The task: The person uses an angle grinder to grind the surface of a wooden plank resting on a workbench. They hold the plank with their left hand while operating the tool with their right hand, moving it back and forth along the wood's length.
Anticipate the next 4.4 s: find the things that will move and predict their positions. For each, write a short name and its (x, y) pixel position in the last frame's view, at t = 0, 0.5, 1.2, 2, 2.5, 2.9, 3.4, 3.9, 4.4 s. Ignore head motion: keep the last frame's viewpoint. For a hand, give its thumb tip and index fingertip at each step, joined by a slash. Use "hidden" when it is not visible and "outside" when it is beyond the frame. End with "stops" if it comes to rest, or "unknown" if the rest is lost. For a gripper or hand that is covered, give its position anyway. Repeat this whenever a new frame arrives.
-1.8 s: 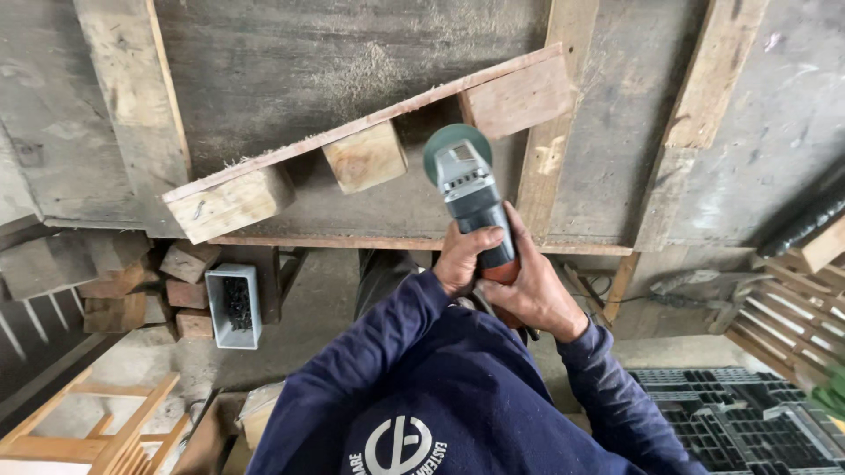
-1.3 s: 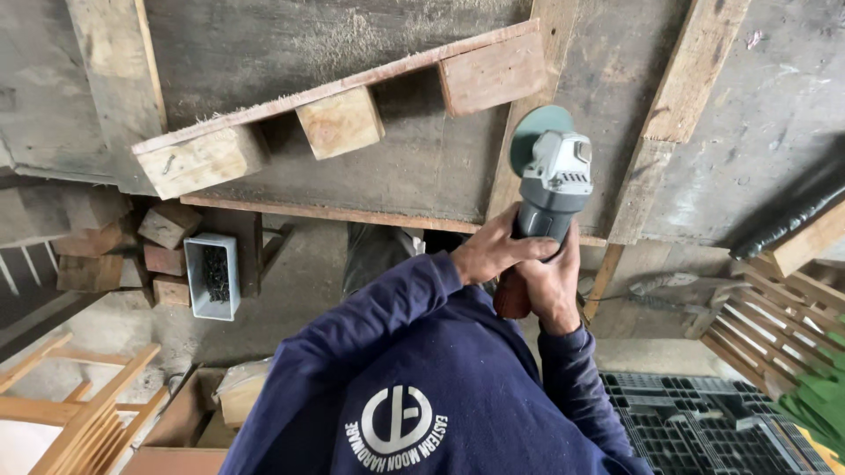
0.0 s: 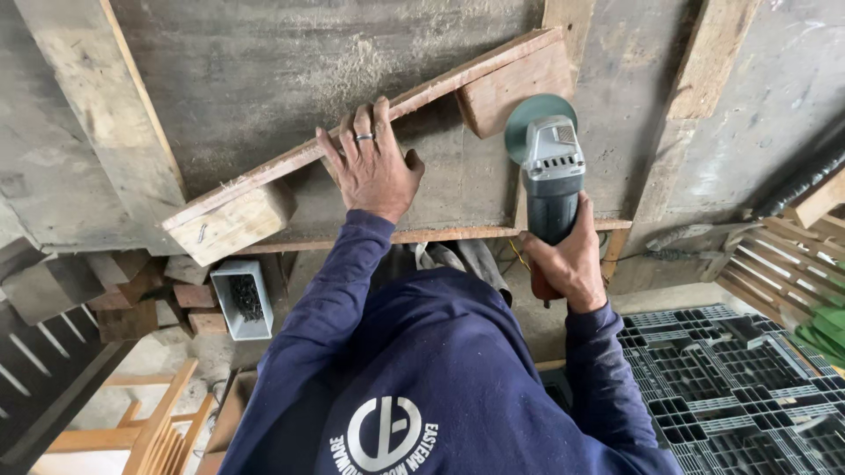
angle grinder with green disc: (552, 191) (632, 160) (532, 190) (553, 204) (567, 197) (603, 183) (584, 138) (586, 202) (572, 222)
wooden plank with three blocks: (372, 142) (387, 140) (369, 104) (284, 45) (343, 52) (405, 41) (388, 78) (376, 131) (371, 145)
left hand: (414, 160)/(378, 100) (414, 156)/(380, 94) (378, 98)/(343, 54) (317, 111)/outside (370, 59)/(380, 3) (421, 129)/(419, 102) (395, 149)/(352, 51) (363, 195)/(353, 105) (382, 199)/(355, 106)
right hand: (527, 235)/(570, 186) (597, 199)/(636, 160) (495, 242)/(525, 192) (507, 249)/(538, 213) (527, 231)/(553, 204) (558, 217)/(585, 191) (547, 183)/(571, 149) (540, 240)/(568, 208) (532, 260)/(560, 223)

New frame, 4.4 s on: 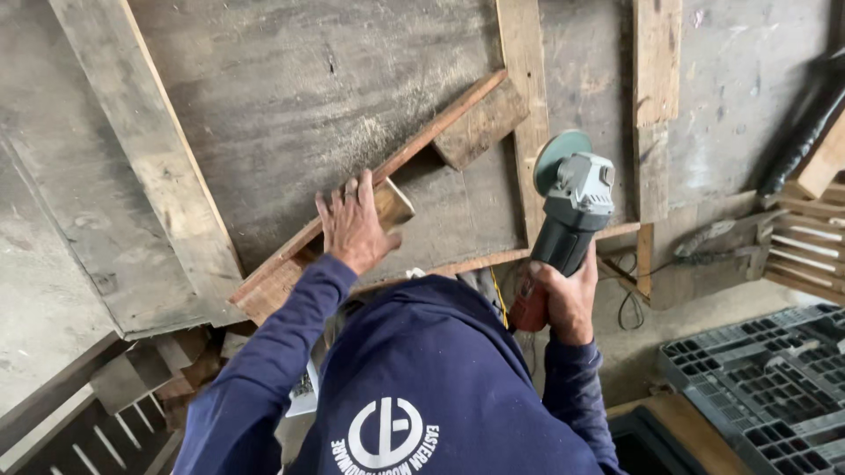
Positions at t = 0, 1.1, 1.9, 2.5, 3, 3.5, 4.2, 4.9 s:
angle grinder with green disc: (569, 222) (554, 224) (504, 214) (507, 199) (510, 191) (521, 189) (507, 203) (503, 213)
left hand: (400, 239)/(364, 165) (503, 250)/(475, 229) (538, 230)/(530, 217) (541, 218)/(535, 205) (543, 211)/(541, 200) (552, 210)/(549, 198) (541, 224)/(537, 212) (541, 225)/(535, 215)
right hand: (539, 262)/(560, 226) (542, 280)/(558, 225) (518, 276)/(525, 203) (519, 262)/(527, 191) (521, 255)/(530, 186) (526, 251)/(539, 184) (520, 266)/(530, 196) (522, 276)/(525, 204)

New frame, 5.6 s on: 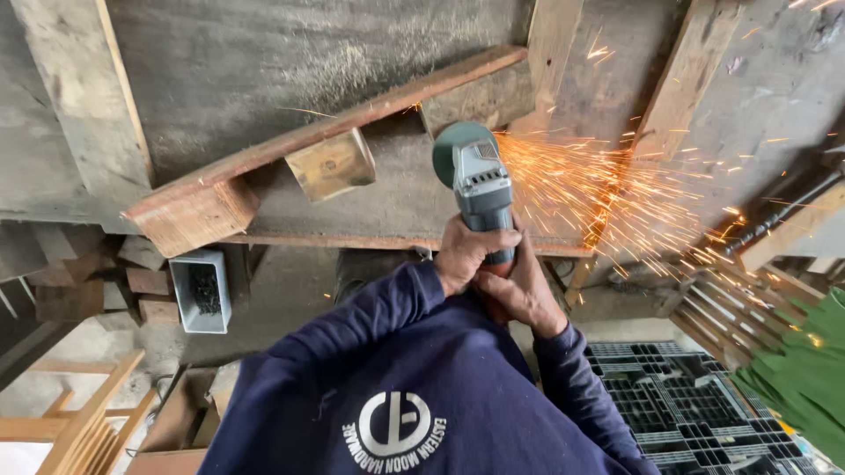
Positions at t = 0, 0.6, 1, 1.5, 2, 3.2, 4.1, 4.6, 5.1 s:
angle grinder with green disc: (483, 203) (490, 213) (507, 192) (499, 194) (474, 200) (480, 159) (540, 134) (516, 155) (556, 154)
left hand: (513, 243)/(511, 234) (515, 245)/(515, 231) (527, 231)/(531, 214) (522, 231)/(522, 214) (505, 236)/(506, 220) (513, 196)/(513, 185) (572, 175)/(567, 162) (549, 192)/(545, 173) (587, 192)/(585, 175)
right hand: (480, 278)/(504, 218) (480, 287)/(508, 225) (486, 262)/(532, 195) (485, 265)/(528, 199) (471, 274)/(509, 200) (479, 241)/(512, 170) (529, 215)/(575, 137) (519, 231)/(556, 152) (547, 229)/(586, 165)

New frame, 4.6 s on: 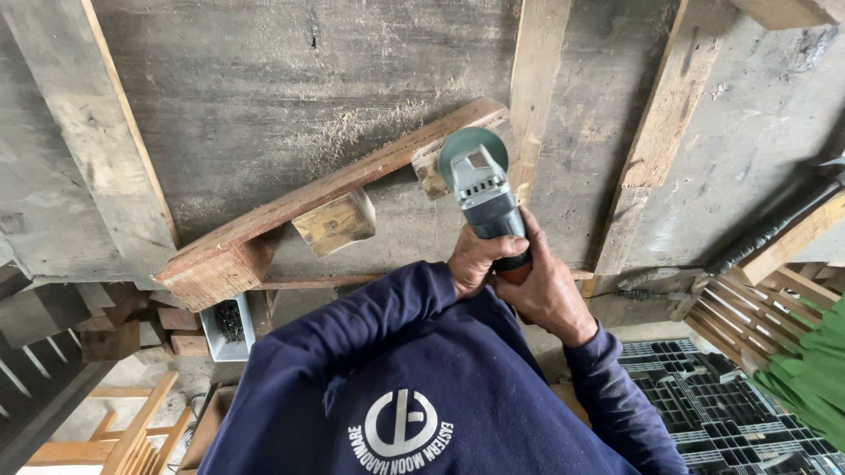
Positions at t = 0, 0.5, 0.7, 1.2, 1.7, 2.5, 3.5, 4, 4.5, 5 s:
angle grinder with green disc: (488, 208) (528, 203) (538, 198) (517, 182) (473, 209) (538, 192) (522, 213) (491, 214) (445, 232) (490, 225)
left hand: (521, 244)/(518, 223) (557, 243)/(556, 223) (567, 238)/(567, 221) (548, 223)/(542, 198) (507, 244)/(502, 221) (569, 233)/(566, 219) (552, 247)/(547, 229) (527, 245)/(521, 233) (484, 257)/(480, 247) (523, 254)/(521, 244)
right hand: (495, 281)/(526, 205) (523, 276)/(560, 208) (531, 269)/(572, 199) (521, 260)/(557, 188) (489, 284)/(516, 207) (534, 269)/(561, 203) (520, 290)/(547, 218) (497, 291)/(508, 226) (462, 311)/(469, 230) (491, 303)/(506, 231)

